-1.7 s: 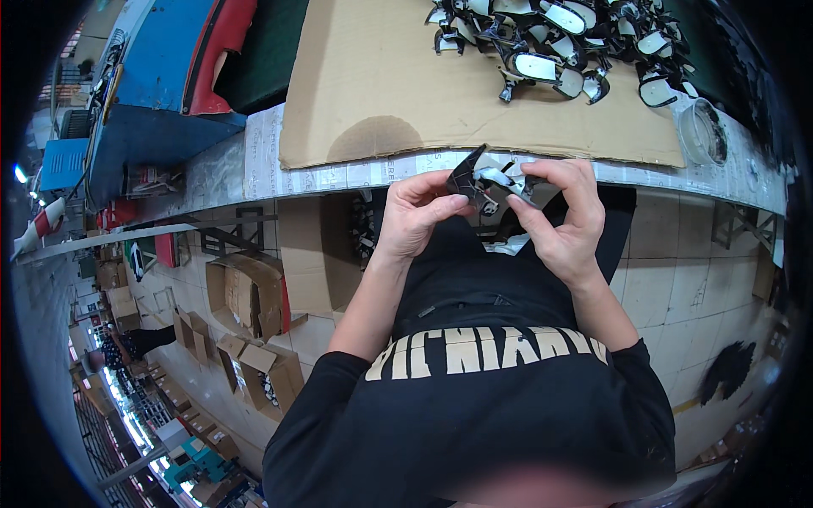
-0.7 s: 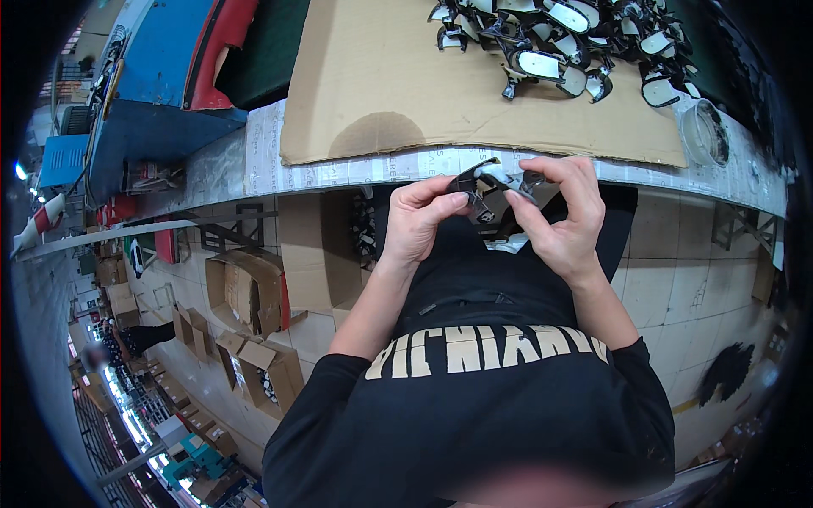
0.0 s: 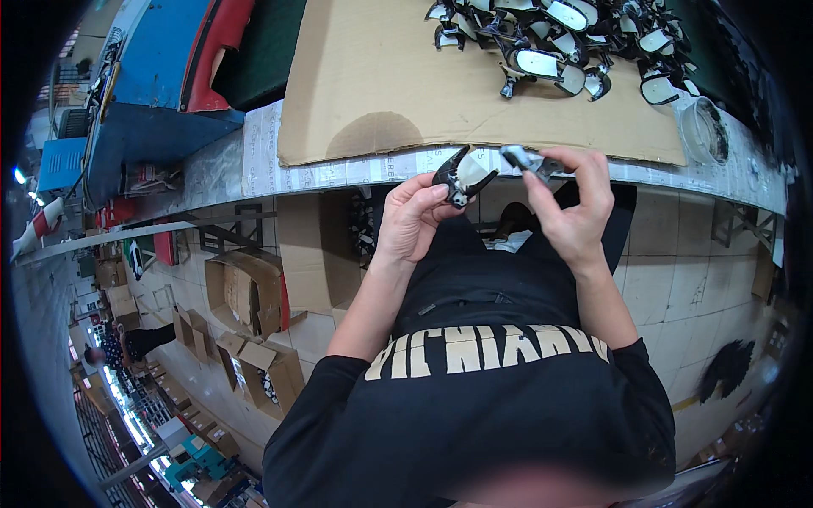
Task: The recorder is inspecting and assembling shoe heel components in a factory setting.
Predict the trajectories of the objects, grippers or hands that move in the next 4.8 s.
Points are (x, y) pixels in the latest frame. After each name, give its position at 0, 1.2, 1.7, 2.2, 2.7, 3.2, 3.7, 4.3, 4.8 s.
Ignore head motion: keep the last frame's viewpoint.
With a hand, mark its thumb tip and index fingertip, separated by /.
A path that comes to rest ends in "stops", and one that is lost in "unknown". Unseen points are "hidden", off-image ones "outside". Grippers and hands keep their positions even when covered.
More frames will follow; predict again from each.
small silver lighter: (531, 163) (500, 156) (517, 163) (494, 196) (506, 161) (499, 175) (544, 126) (539, 91) (531, 172)
black and white heel piece: (462, 179) (449, 153) (472, 159) (459, 157) (472, 172) (459, 164) (385, 197) hidden hidden
black and white heel piece: (536, 63) (536, 63) (536, 63) (536, 63) (536, 63) (536, 63) (536, 63) (536, 58) (479, 176)
left hand: (437, 188)/(449, 172) (439, 161)/(447, 121) (451, 165)/(463, 141) (437, 165)/(446, 140) (448, 182)/(458, 157) (438, 171)/(452, 148) (357, 196)/(367, 176) (404, 197)/(401, 169) (461, 190)/(468, 158)
right hand: (534, 178)/(546, 157) (528, 145)/(512, 126) (525, 179)/(540, 150) (505, 214)/(518, 179) (512, 177)/(527, 150) (504, 188)/(518, 165) (550, 135)/(565, 115) (550, 97)/(553, 78) (541, 182)/(541, 151)

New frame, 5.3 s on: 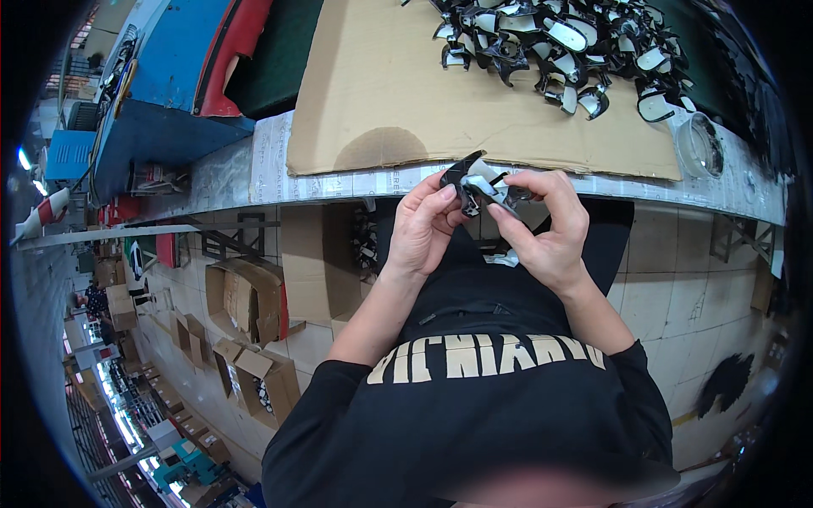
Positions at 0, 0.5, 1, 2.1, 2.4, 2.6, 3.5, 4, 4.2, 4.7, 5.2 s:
small silver lighter: (492, 192) (497, 197) (520, 186) (473, 89) (476, 95) (491, 102) (515, 178) (496, 190) (490, 206) (493, 203) (501, 203)
black and white heel piece: hidden hidden hidden hidden hidden (516, 74) (450, 160) (459, 189) stops
left hand: (440, 189)/(456, 170) (449, 193)/(461, 169) (449, 194)/(461, 172) (349, 230)/(343, 216) (386, 189)/(390, 176) (414, 148)/(426, 136) (426, 158)/(441, 138) (440, 200)/(448, 169) (441, 200)/(448, 169) (450, 208)/(458, 179) (443, 203)/(450, 174)
right hand: (500, 207)/(514, 180) (505, 210)/(518, 182) (520, 201)/(535, 176) (483, 98)/(492, 81) (481, 105)/(493, 86) (498, 113)/(507, 96) (528, 194)/(530, 166) (502, 205)/(513, 175) (496, 221)/(505, 188) (501, 215)/(510, 187) (506, 215)/(519, 188)

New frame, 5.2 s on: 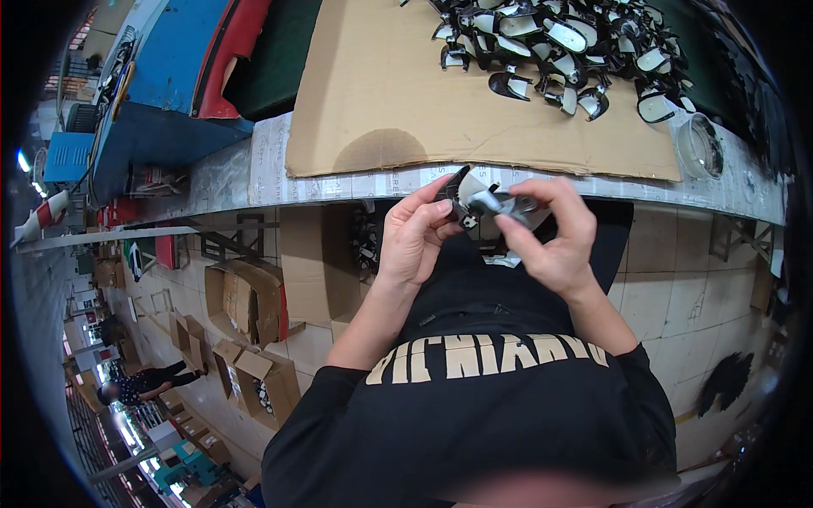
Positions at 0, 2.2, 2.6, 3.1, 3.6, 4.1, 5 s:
small silver lighter: (500, 206) (494, 216) (504, 180) (498, 194) (562, 117) (543, 114) (505, 191)
black and white heel piece: (511, 85) (459, 185) (468, 197) (459, 189) (373, 235) hidden hidden
black and white heel piece: (568, 99) (568, 99) (568, 99) (568, 99) (568, 99) (577, 93) (467, 190)
left hand: (442, 206)/(449, 177) (436, 194)/(442, 168) (444, 206)/(449, 181) (434, 198)/(442, 175) (353, 229)/(365, 218) (402, 241)/(410, 228) (454, 202)/(458, 171)
right hand: (506, 217)/(519, 191) (497, 234)/(506, 201) (500, 191)/(514, 167) (498, 204)/(510, 182) (566, 126)/(575, 109) (548, 120)/(558, 103) (513, 207)/(524, 178)

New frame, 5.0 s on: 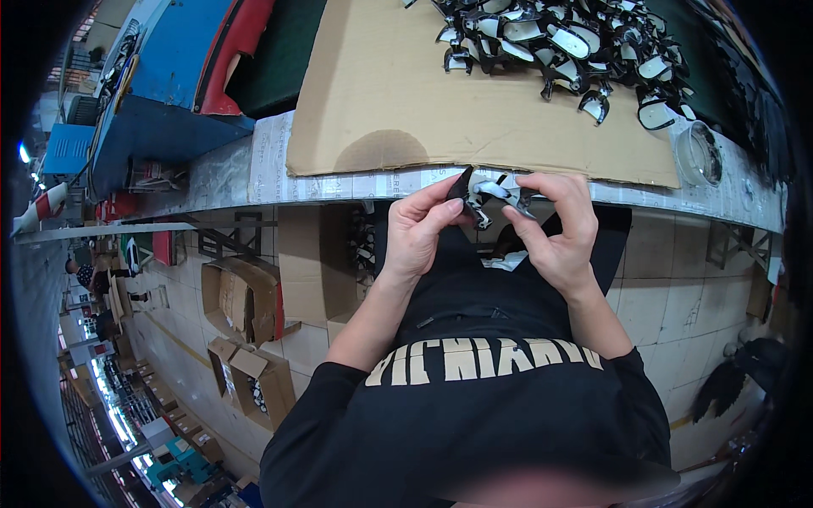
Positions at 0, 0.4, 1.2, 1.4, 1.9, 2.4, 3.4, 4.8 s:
small silver lighter: (506, 194) (500, 228) (501, 219) (513, 194) (585, 115) (571, 151) (502, 216) (534, 177)
black and white heel piece: (593, 105) (593, 105) (593, 105) (593, 105) (597, 103) (548, 140) (470, 190) (459, 191)
left hand: (454, 205)/(459, 174) (443, 204)/(450, 175) (445, 208)/(453, 182) (440, 206)/(449, 182) (332, 234)/(332, 225) (441, 202)/(461, 197) (452, 204)/(457, 188) (432, 199)/(446, 188)
right hand: (513, 211)/(524, 182) (512, 239)/(519, 205) (507, 226)/(518, 201) (518, 206)/(530, 182) (593, 118)/(599, 107) (587, 154)/(579, 135) (502, 231)/(518, 205) (535, 185)/(551, 168)

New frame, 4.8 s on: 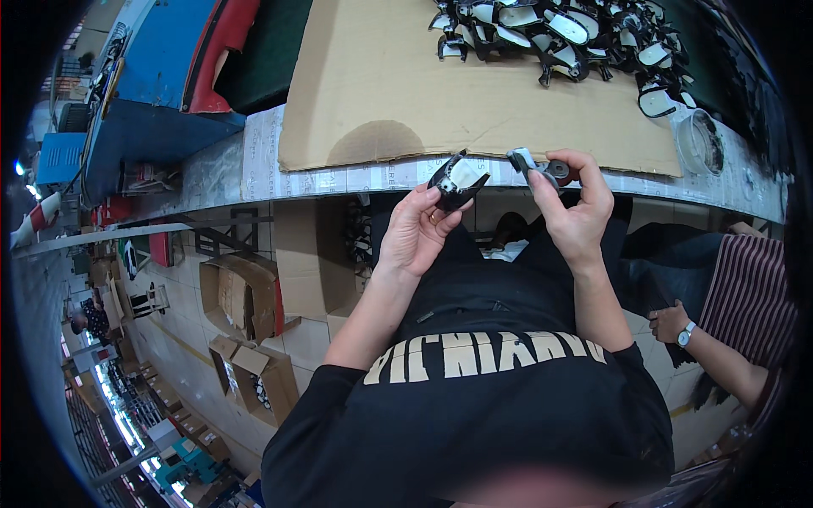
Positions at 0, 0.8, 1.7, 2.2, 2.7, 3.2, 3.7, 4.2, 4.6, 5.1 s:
small silver lighter: (535, 168) (553, 85) (511, 173) (514, 184) (528, 169) (544, 155) (566, 101) (543, 136) (517, 180) (500, 229)
black and white heel piece: (547, 71) (539, 89) (473, 167) (471, 172) (472, 184) (464, 181) hidden hidden hidden hidden
black and white heel piece: hidden hidden (572, 114) (572, 114) (572, 114) (572, 114) (558, 116) (514, 127) (465, 181) (462, 185)
left hand: (429, 191)/(443, 180) (399, 212)/(403, 194) (450, 174)/(461, 154) (448, 179)/(457, 158) (449, 188)/(457, 169) (433, 182)/(445, 167) (332, 239)/(335, 229) (462, 181)/(475, 161) (456, 194)/(467, 169) (445, 198)/(453, 169)
right hand: (536, 175)/(552, 157) (564, 81)/(565, 73) (513, 184)/(524, 159) (514, 202)/(525, 173) (528, 180)/(544, 158) (546, 163)/(562, 145) (583, 101)/(577, 92) (564, 135)/(547, 120) (527, 197)/(533, 167) (515, 239)/(521, 203)

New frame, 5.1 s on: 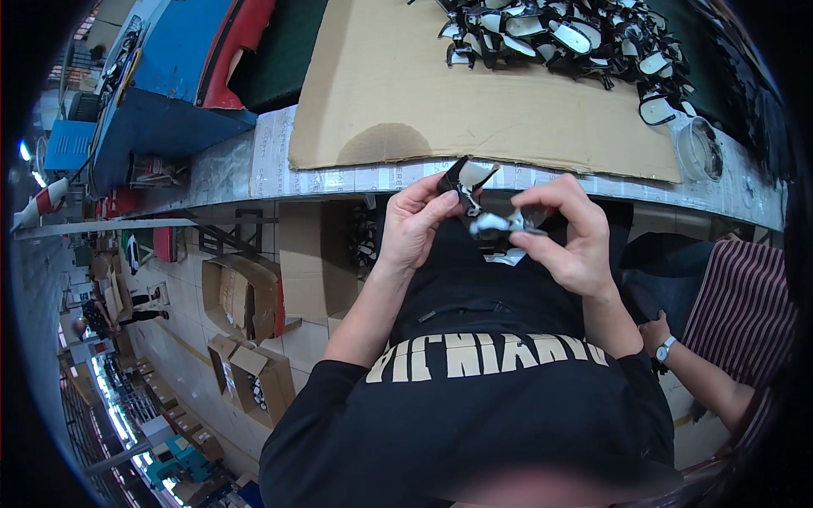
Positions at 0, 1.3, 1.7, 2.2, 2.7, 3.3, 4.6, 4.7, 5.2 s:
small silver lighter: (503, 225) (527, 162) (504, 73) (555, 101) (532, 168) (515, 204) (536, 161) (543, 155) (629, 129)
black and white heel piece: (467, 183) (468, 202) hidden hidden hidden hidden hidden hidden hidden
black and white heel piece: hidden hidden (519, 48) (518, 97) (481, 161) (467, 171) (455, 183) (418, 195) hidden
left hand: (451, 197)/(459, 170) (445, 218)/(451, 195) (322, 249)/(313, 233) (461, 181)/(467, 156) (460, 174)/(466, 148) (442, 180)/(448, 155) (417, 192)/(429, 171) (384, 200)/(397, 180) (372, 202)/(371, 184)
right hand: (518, 235)/(524, 200) (528, 170)/(541, 151) (512, 69)/(515, 56) (573, 104)/(555, 97) (544, 178)/(548, 153) (520, 216)/(533, 185) (540, 166)/(553, 147) (549, 161)/(561, 143) (634, 134)/(646, 126)

